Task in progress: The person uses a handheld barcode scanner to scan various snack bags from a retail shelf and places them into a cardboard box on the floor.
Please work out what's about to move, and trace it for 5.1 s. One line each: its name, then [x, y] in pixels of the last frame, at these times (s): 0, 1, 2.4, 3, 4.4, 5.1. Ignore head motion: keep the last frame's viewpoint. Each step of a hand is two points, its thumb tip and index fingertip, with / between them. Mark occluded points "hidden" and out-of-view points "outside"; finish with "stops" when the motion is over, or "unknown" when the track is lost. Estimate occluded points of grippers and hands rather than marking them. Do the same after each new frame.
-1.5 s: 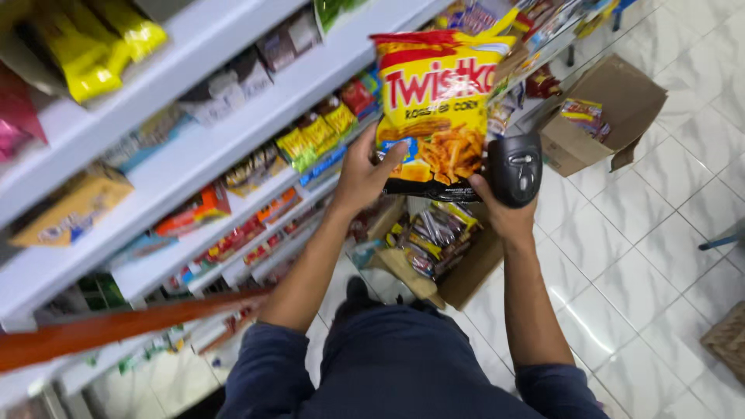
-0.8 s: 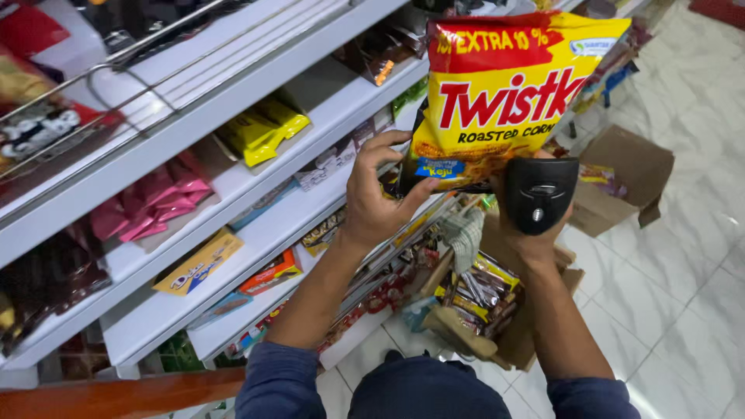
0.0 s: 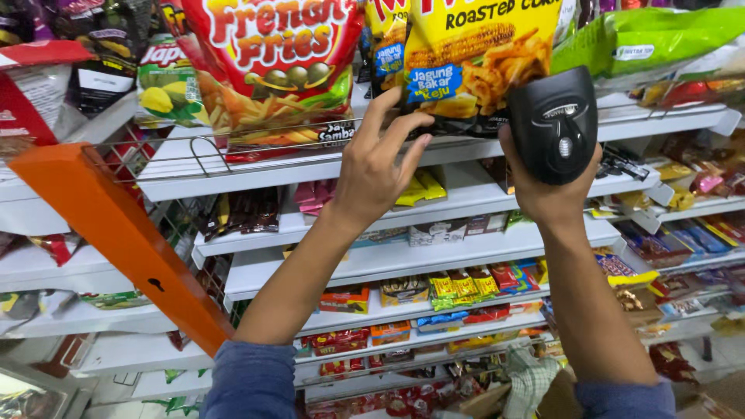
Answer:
yellow Twistko snack bag: [480, 47] [461, 38] hidden hidden hidden hidden
black handheld barcode scanner: [554, 126] [487, 115] [483, 343] [370, 354] [363, 389] outside
left hand: [426, 138]/[426, 119] [446, 133]/[429, 95] [428, 342]/[428, 341] [343, 400]/[342, 384] [378, 367]/[373, 366] outside
right hand: [503, 131]/[533, 114] [475, 141]/[486, 100] [457, 347]/[466, 338] [355, 376]/[343, 340] [409, 365]/[406, 389] outside

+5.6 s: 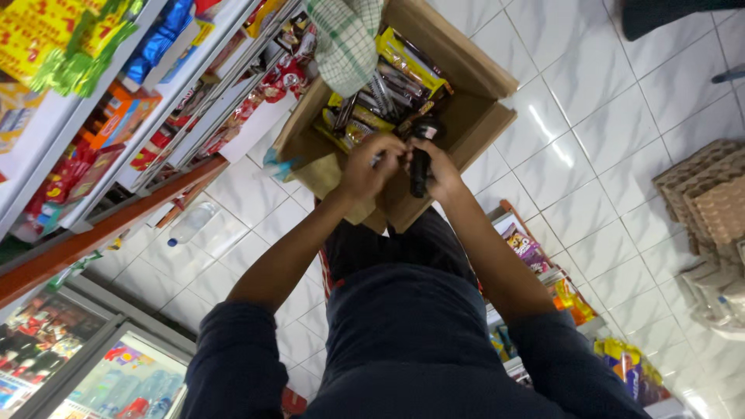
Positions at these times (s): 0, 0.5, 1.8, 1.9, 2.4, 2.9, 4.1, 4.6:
black handheld barcode scanner: [423, 149] [440, 132] [455, 118] [451, 115] [392, 135] [314, 162] [207, 220] [200, 257]
bunch of Chocolatos wafer stick packs: hidden hidden [407, 113] [400, 111] [338, 155] [280, 215] [129, 232] [132, 220]
left hand: [405, 158]/[402, 146] [411, 111]/[402, 102] [409, 118]/[409, 116] [410, 121]/[403, 121] [342, 165]/[345, 148] [293, 228]/[294, 211] [151, 227]/[145, 210] [146, 215]/[142, 199]
right hand: [417, 139]/[410, 140] [436, 140]/[422, 122] [446, 126]/[439, 110] [440, 131]/[435, 107] [363, 164]/[371, 137] [283, 194]/[296, 162] [184, 240]/[195, 218] [192, 282]/[201, 274]

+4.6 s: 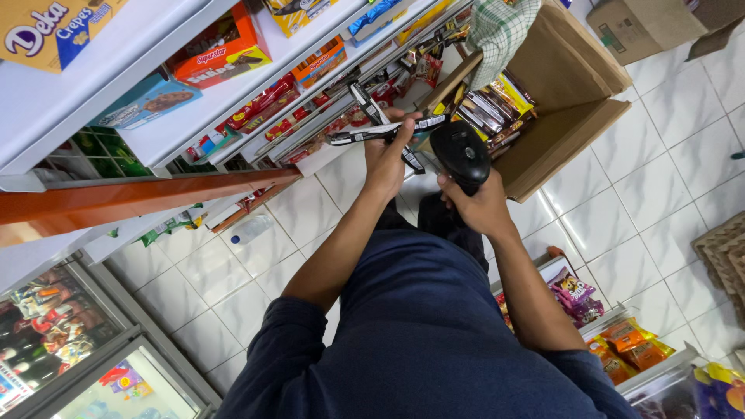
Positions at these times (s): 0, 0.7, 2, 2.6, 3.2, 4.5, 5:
black handheld barcode scanner: [461, 156] [480, 131] [476, 114] [442, 153] [518, 110] [574, 139] [559, 155]
bunch of Chocolatos wafer stick packs: [385, 129] [388, 130] [376, 123] [371, 125] [437, 104] [526, 110] [524, 119]
green and white checkered cloth: [503, 30] [503, 30] [503, 30] [503, 30] [503, 30] [557, 115] [544, 128]
left hand: [409, 122]/[402, 113] [398, 132]/[394, 98] [405, 126]/[403, 113] [402, 126]/[399, 111] [453, 126]/[454, 109] [513, 140]/[509, 132] [519, 139]/[519, 126]
right hand: [440, 180]/[445, 177] [444, 148]/[455, 138] [447, 127]/[448, 124] [421, 173]/[424, 173] [496, 119]/[503, 107] [546, 132]/[556, 132] [528, 148]/[539, 149]

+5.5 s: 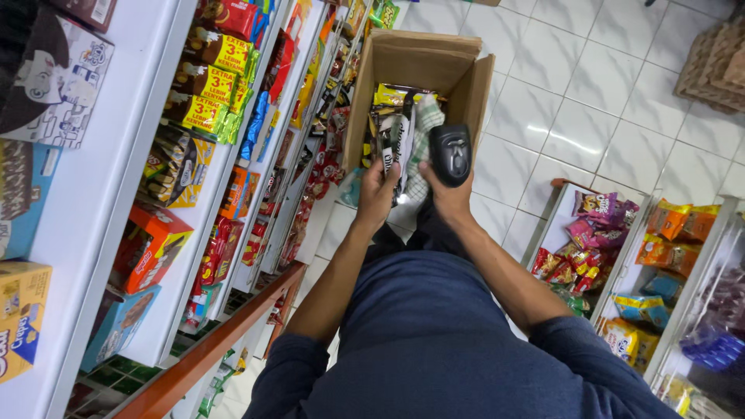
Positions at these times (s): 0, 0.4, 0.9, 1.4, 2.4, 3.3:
black handheld barcode scanner: [449, 154] [428, 176] [408, 168] [404, 167] [492, 147] [373, 166]
bunch of Chocolatos wafer stick packs: [395, 142] [396, 133] [372, 149] [357, 152] [443, 178] [307, 155]
green and white checkered cloth: [421, 140] [414, 140] [388, 130] [375, 169] [472, 154] [458, 149]
left hand: [397, 165]/[402, 158] [394, 153]/[397, 137] [382, 169]/[388, 149] [363, 164]/[365, 162] [435, 167]/[448, 176] [337, 160]/[319, 158]
right hand: [422, 165]/[433, 159] [403, 188]/[413, 174] [386, 178]/[400, 161] [384, 189]/[393, 174] [483, 163]/[495, 145] [358, 197]/[362, 179]

